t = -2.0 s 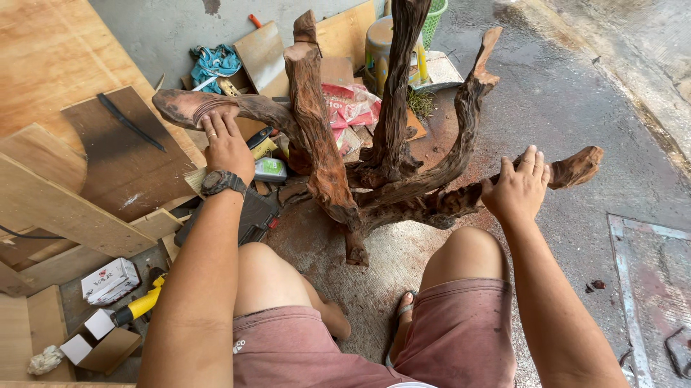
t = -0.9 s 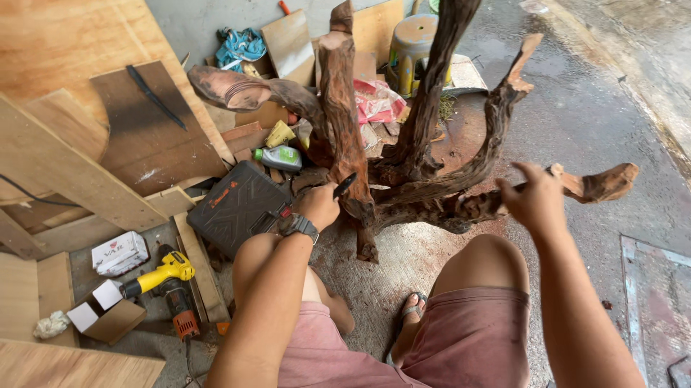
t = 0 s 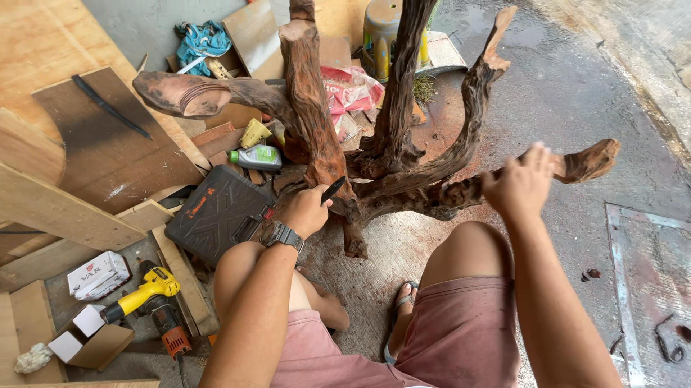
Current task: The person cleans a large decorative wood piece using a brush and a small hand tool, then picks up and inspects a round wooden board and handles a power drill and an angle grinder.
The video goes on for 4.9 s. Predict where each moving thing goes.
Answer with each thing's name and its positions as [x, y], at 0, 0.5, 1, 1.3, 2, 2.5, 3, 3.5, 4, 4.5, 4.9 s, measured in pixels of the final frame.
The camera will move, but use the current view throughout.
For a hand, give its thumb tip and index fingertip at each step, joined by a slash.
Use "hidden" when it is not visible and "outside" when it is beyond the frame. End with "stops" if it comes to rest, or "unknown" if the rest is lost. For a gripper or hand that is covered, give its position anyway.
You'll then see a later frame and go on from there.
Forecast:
black-handled paintbrush: [333, 190] [357, 194] [355, 198] [355, 191] [361, 189] [373, 185] [376, 187] [365, 200] [366, 199] [365, 200] [369, 222]
left hand: [324, 206]/[332, 203] [355, 209]/[355, 198] [354, 210]/[355, 199] [355, 205]/[354, 195] [351, 218]/[344, 197] [355, 219]/[344, 208] [358, 219]/[350, 196] [351, 229]/[342, 208] [350, 231]/[344, 210] [346, 230]/[347, 216] [343, 233]/[343, 224]
right hand: [483, 182]/[509, 163] [369, 208]/[363, 175] [359, 205]/[355, 197] [373, 189]/[369, 180] [390, 174]/[389, 162] [381, 176]/[406, 142] [354, 194]/[352, 185] [354, 210]/[348, 200] [355, 210]/[350, 199] [356, 211]/[350, 201] [367, 241]/[366, 236]

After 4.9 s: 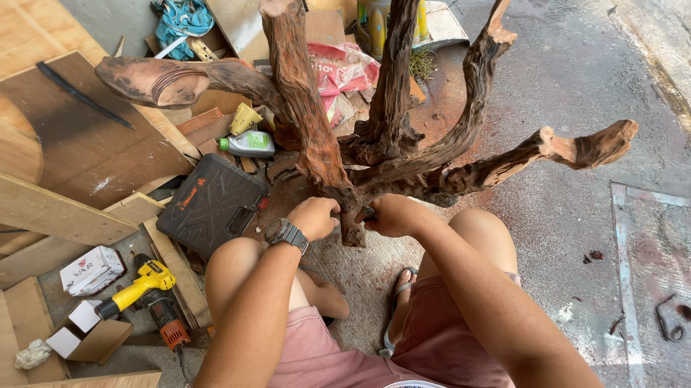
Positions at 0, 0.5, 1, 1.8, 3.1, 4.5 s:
black-handled paintbrush: [365, 213] [359, 200] [362, 204] [372, 209] [378, 208] [347, 199]
left hand: [337, 226]/[338, 216] [343, 226]/[338, 211] [340, 228]/[334, 211] [340, 159]/[311, 154] [331, 169]/[300, 167] [343, 215]/[340, 206]
right hand: [363, 233]/[362, 229] [351, 216]/[341, 208] [358, 221]/[351, 214] [366, 227]/[359, 221] [374, 224]/[377, 223] [348, 209]/[342, 194]

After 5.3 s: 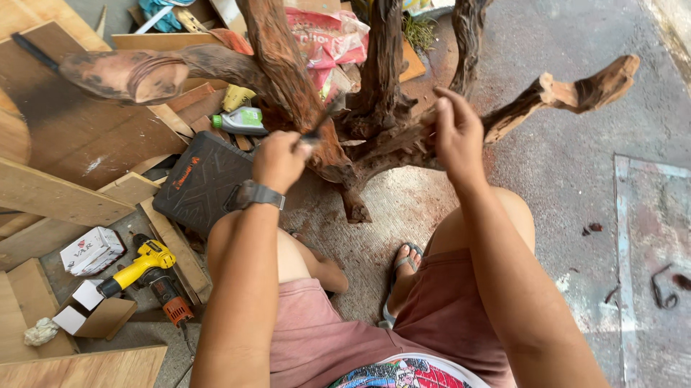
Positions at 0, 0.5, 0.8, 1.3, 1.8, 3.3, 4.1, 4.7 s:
black-handled paintbrush: [318, 124] [340, 139] [365, 177] [374, 194] [377, 191] [363, 156] [401, 158] [402, 155]
left hand: [311, 154]/[307, 145] [327, 167]/[325, 156] [345, 195]/[344, 188] [359, 202]/[363, 191] [365, 195]/[363, 188] [341, 145]/[338, 149] [367, 114]/[362, 121] [364, 132]/[357, 125]
right hand: [441, 107]/[434, 97] [411, 138]/[409, 127] [394, 180]/[374, 159] [386, 209]/[379, 202] [395, 201]/[389, 199] [386, 178]/[375, 169] [418, 168]/[409, 166] [418, 167]/[409, 162]

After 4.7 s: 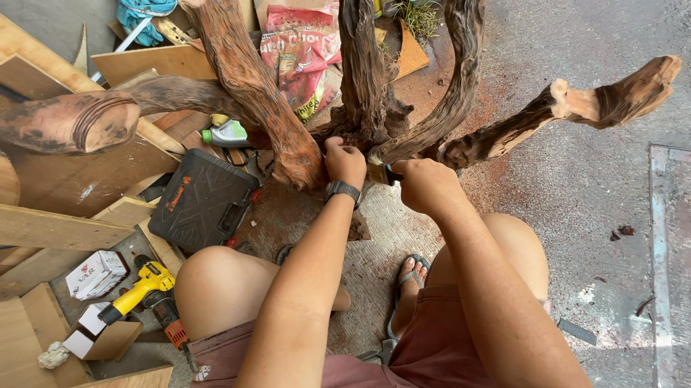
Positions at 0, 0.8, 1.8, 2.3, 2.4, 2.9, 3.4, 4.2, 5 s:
black-handled paintbrush: [387, 175] [379, 174] [344, 183] [301, 130] [296, 136] [260, 149] [220, 166] [249, 166] outside
left hand: [346, 148]/[339, 140] [325, 199]/[317, 192] [255, 188]/[250, 175] [283, 223]/[273, 227] [277, 223]/[272, 211] [266, 211]/[266, 200] [252, 179]/[266, 158] [267, 177]/[280, 183] outside
right hand: [404, 189]/[395, 182] [398, 187]/[388, 176] [379, 189]/[368, 181] [343, 171]/[332, 153] [335, 173]/[322, 153] [298, 190]/[283, 176] [250, 225]/[240, 204] [285, 187]/[285, 189] [267, 331]/[266, 329]

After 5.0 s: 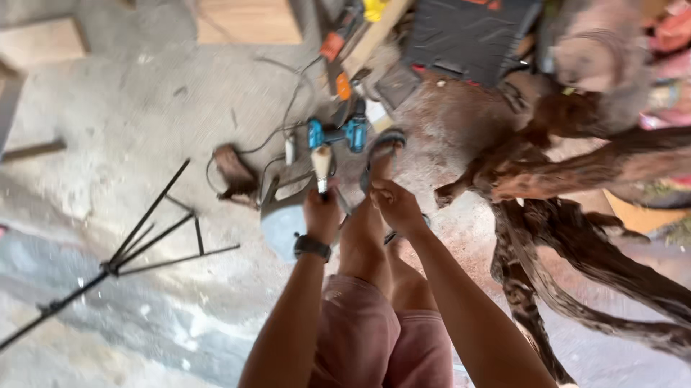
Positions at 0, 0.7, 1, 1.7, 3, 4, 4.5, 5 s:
black-handled paintbrush: [322, 176] [241, 232] [237, 238] [386, 119] [319, 148] outside outside hidden
gray plastic stool: [285, 219] [285, 217] [299, 227] [437, 140] stops
hand saw with orange handle: [340, 81] [340, 81] [340, 81] [340, 81] [317, 114] outside outside outside
teal cordless drill: [339, 133] [339, 133] [339, 133] [339, 133] [371, 160] [76, 198] outside hidden
left hand: [340, 192]/[337, 202] [255, 235]/[260, 231] [250, 240]/[267, 233] [394, 134]/[400, 132] [325, 173]/[314, 179] outside outside outside
right hand: [377, 199]/[375, 188] [300, 229]/[322, 211] [343, 241]/[342, 230] [450, 165]/[477, 171] [355, 174]/[382, 169] [68, 246]/[75, 229] outside unknown

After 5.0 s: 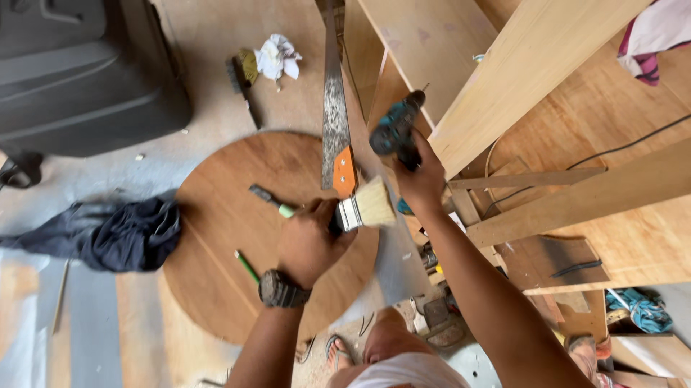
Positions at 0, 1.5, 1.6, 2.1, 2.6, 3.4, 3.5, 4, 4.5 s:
black-handled paintbrush: [352, 212] [417, 63] [418, 71] [373, 177] [330, 142] stops
hand saw with orange handle: [338, 135] [436, 49] [403, 59] [403, 59] [403, 59] [403, 59] [403, 59] hidden hidden
teal cordless drill: [399, 135] [440, 91] [440, 91] [440, 91] [440, 91] [440, 91] [440, 91] [440, 91] hidden
chisel with light green handle: [274, 202] [274, 202] [274, 202] [274, 202] [274, 202] [273, 227] [277, 250] [207, 315] [228, 343]
green pencil: [247, 267] [247, 267] [247, 267] [247, 267] [247, 267] [239, 270] [244, 274] [192, 302] [209, 327]
round wooden board: [270, 237] [270, 237] [270, 237] [270, 237] [270, 237] [270, 237] [270, 237] [292, 216] [283, 214]
left hand: [360, 234]/[340, 215] [397, 74]/[409, 58] [397, 87]/[409, 68] [377, 192]/[387, 193] [306, 255]/[306, 252] [254, 289]/[256, 294] [260, 288]/[256, 284] [210, 311]/[206, 317] [225, 341]/[238, 345]
right hand: [396, 164]/[414, 132] [419, 87]/[434, 69] [413, 97]/[426, 76] [386, 220]/[386, 207] [353, 170]/[348, 184] [283, 248]/[290, 240] [290, 274]/[299, 259] [369, 244]/[382, 230] [364, 247]/[395, 236]

